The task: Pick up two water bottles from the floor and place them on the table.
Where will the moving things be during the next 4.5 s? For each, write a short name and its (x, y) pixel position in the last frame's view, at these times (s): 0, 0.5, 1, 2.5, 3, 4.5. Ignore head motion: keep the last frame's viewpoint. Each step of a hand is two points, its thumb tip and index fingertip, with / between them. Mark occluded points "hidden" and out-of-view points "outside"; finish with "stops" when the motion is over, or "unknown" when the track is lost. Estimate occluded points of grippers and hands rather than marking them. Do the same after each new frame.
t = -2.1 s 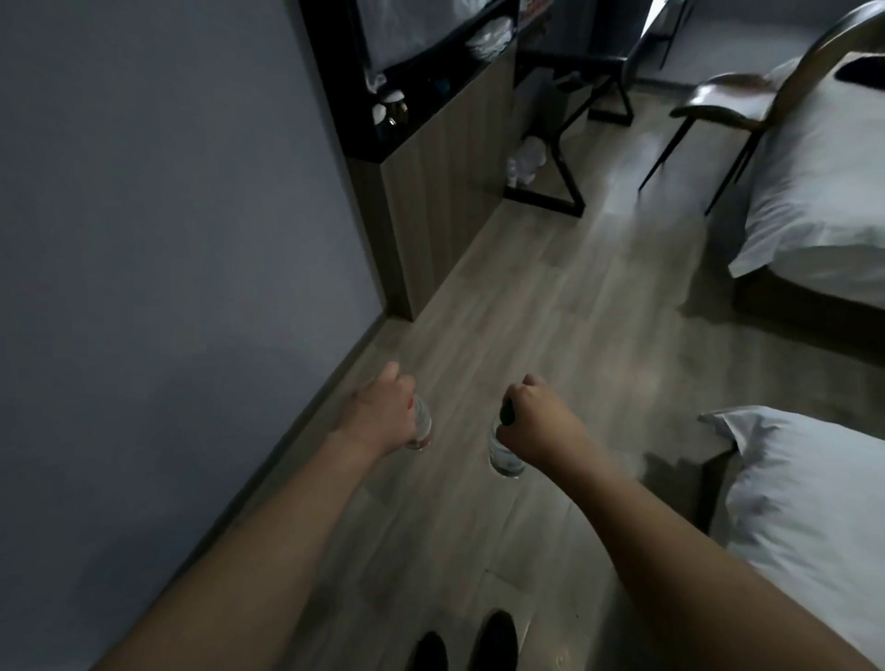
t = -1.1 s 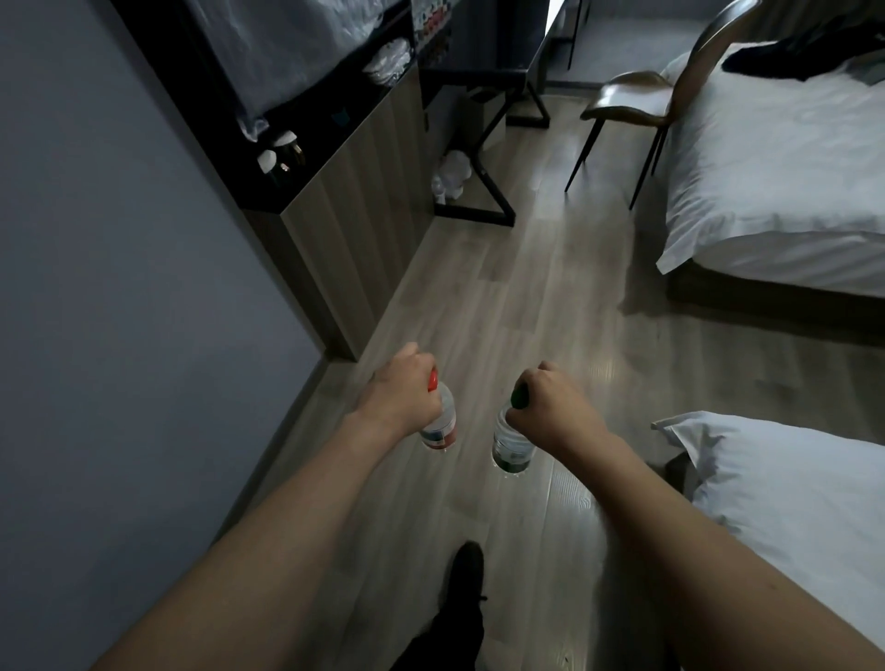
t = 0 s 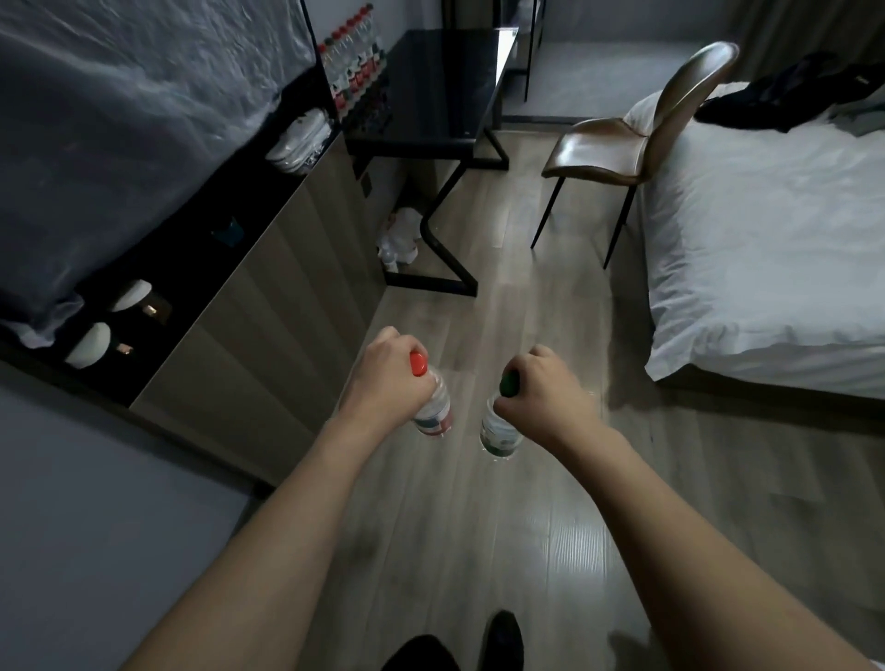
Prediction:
red-capped water bottle: (431, 401) (433, 262) (456, 186) (520, 45) (534, 18) outside
green-capped water bottle: (502, 422) (489, 280) (504, 198) (550, 48) (557, 25) outside
left hand: (422, 370)/(423, 361) (434, 236)/(437, 232) (455, 162)/(456, 158) (519, 32)/(517, 31) (531, 7)/(530, 6) outside
right hand: (500, 393)/(506, 381) (490, 256)/(498, 251) (506, 179)/(509, 177) (547, 37)/(550, 37) (553, 15)/(555, 14) outside

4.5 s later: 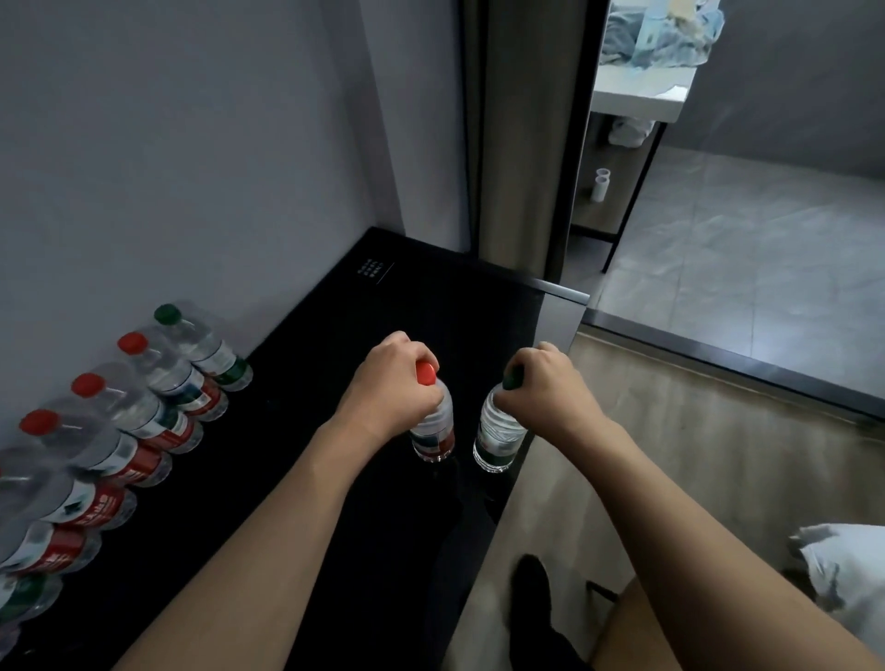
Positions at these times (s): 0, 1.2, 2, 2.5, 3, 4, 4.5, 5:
red-capped water bottle: (433, 419) (479, 250) (357, 302) (270, 319) (242, 311) stops
green-capped water bottle: (499, 426) (514, 243) (377, 267) (295, 284) (262, 284) (265, 293) stops
left hand: (435, 381)/(438, 366) (480, 210)/(477, 205) (345, 260)/(335, 256) (247, 281)/(242, 277) (216, 282)/(215, 280) (212, 283)/(187, 283) (172, 423)/(124, 433) outside
right hand: (502, 391)/(508, 385) (511, 217)/(511, 208) (365, 243)/(359, 233) (278, 262)/(270, 257) (246, 266)/(236, 263) (241, 256)/(212, 242) (221, 352)/(168, 341) (171, 647)/outside

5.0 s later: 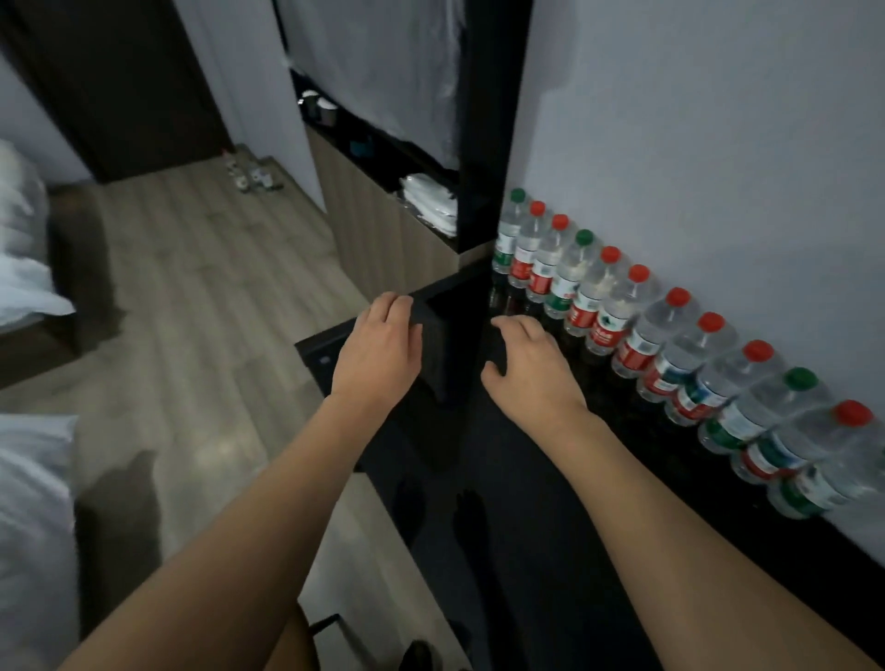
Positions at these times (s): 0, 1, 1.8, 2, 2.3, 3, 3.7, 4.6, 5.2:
left hand: (416, 326)/(404, 303) (250, 280)/(238, 262) (157, 211)/(146, 201) (129, 190)/(120, 180) (122, 158)/(115, 150) (77, 109)/(68, 102) (73, 74)/(69, 69) (70, 27)/(68, 24) (97, 29)/(96, 28)
right hand: (487, 359)/(496, 311) (323, 288)/(325, 254) (221, 209)/(221, 184) (193, 195)/(194, 174) (181, 164)/(184, 146) (142, 119)/(145, 105) (120, 79)/(125, 69) (110, 37)/(113, 30) (129, 36)/(135, 32)

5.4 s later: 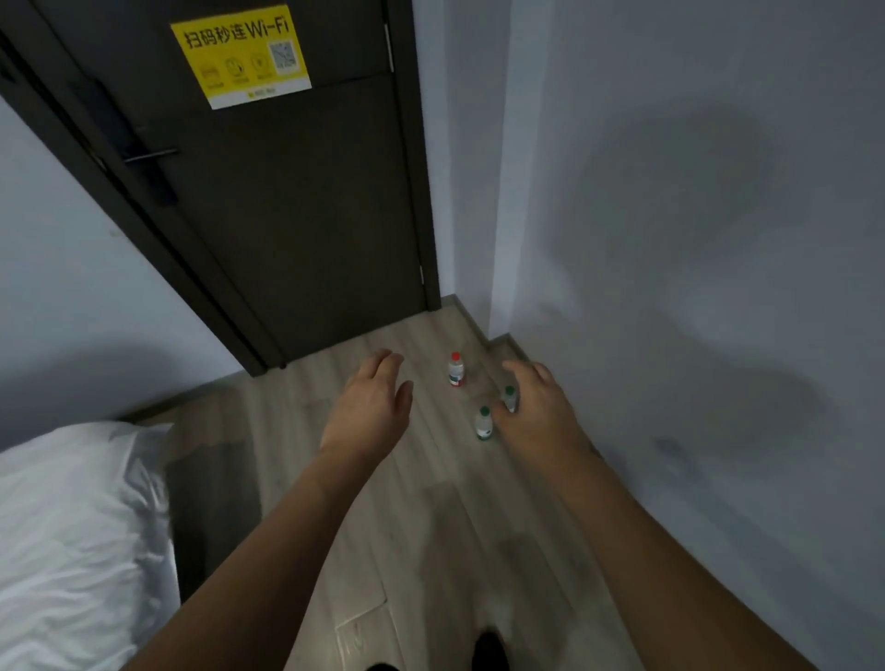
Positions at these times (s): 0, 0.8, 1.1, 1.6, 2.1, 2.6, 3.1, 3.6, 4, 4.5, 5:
red-capped water bottle: (456, 369) (456, 369) (456, 369) (456, 369) (457, 373) (458, 374) (456, 370) (467, 276) (477, 241) (510, 259) (582, 313)
green-capped water bottle: (484, 423) (484, 423) (484, 423) (484, 423) (481, 423) (482, 424) (478, 409) (486, 311) (499, 283) (531, 308) (565, 381)
left hand: (408, 380)/(397, 354) (408, 251)/(409, 243) (412, 244)/(414, 237) (453, 343)/(454, 341) (457, 354)/(459, 348) (455, 359)/(461, 351) (455, 354)/(457, 350) (462, 239)/(463, 232) (476, 191)/(480, 181) (515, 209)/(519, 203) (590, 264)/(600, 259)
right hand: (498, 403)/(502, 369) (467, 281)/(481, 268) (476, 284)/(489, 277) (467, 378)/(479, 373) (474, 401)/(487, 396) (479, 407)/(488, 402) (476, 393)/(481, 391) (483, 275)/(489, 275) (500, 232)/(508, 231) (533, 256)/(544, 257) (575, 327)/(589, 335)

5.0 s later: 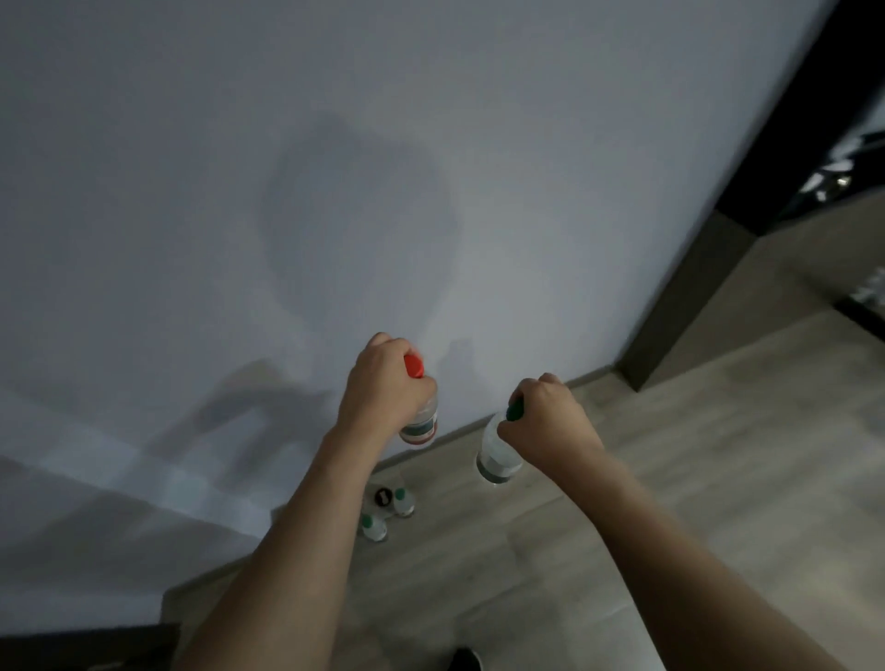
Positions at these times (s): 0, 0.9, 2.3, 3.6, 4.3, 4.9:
red-capped water bottle: (419, 407) outside outside outside outside outside
green-capped water bottle: (501, 448) outside outside outside outside outside
left hand: (425, 378)/(421, 365) outside outside outside outside outside
right hand: (507, 419)/(512, 406) outside outside outside outside outside

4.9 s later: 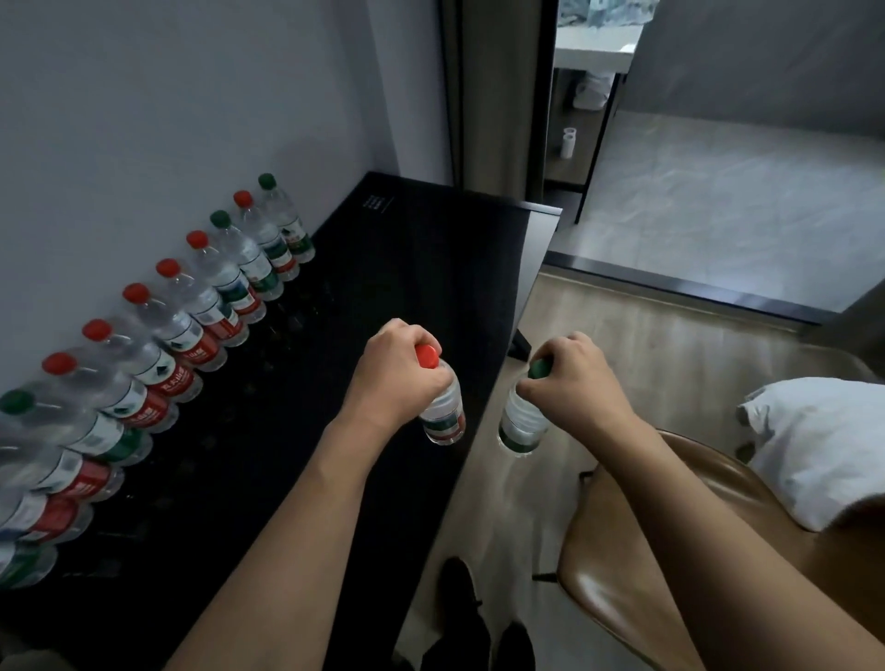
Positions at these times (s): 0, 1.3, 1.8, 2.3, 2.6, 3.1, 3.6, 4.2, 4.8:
red-capped water bottle: (441, 401) (444, 203) (442, 172) (440, 138) (405, 147) (365, 144) (326, 146) (308, 163) (307, 168)
green-capped water bottle: (527, 411) (493, 197) (483, 164) (473, 133) (437, 141) (382, 137) (345, 142) (319, 156) (314, 158)
left hand: (444, 366)/(440, 351) (441, 186)/(438, 176) (441, 152)/(436, 147) (434, 127)/(426, 121) (398, 137)/(390, 130) (353, 138)/(344, 136) (312, 137)/(302, 136) (293, 156)/(285, 154) (286, 162)/(271, 156)
right hand: (519, 378)/(532, 367) (484, 184)/(488, 172) (476, 150)/(477, 141) (460, 125)/(457, 118) (425, 132)/(421, 127) (370, 136)/(361, 132) (332, 140)/(321, 137) (310, 152)/(300, 152) (305, 154)/(294, 150)

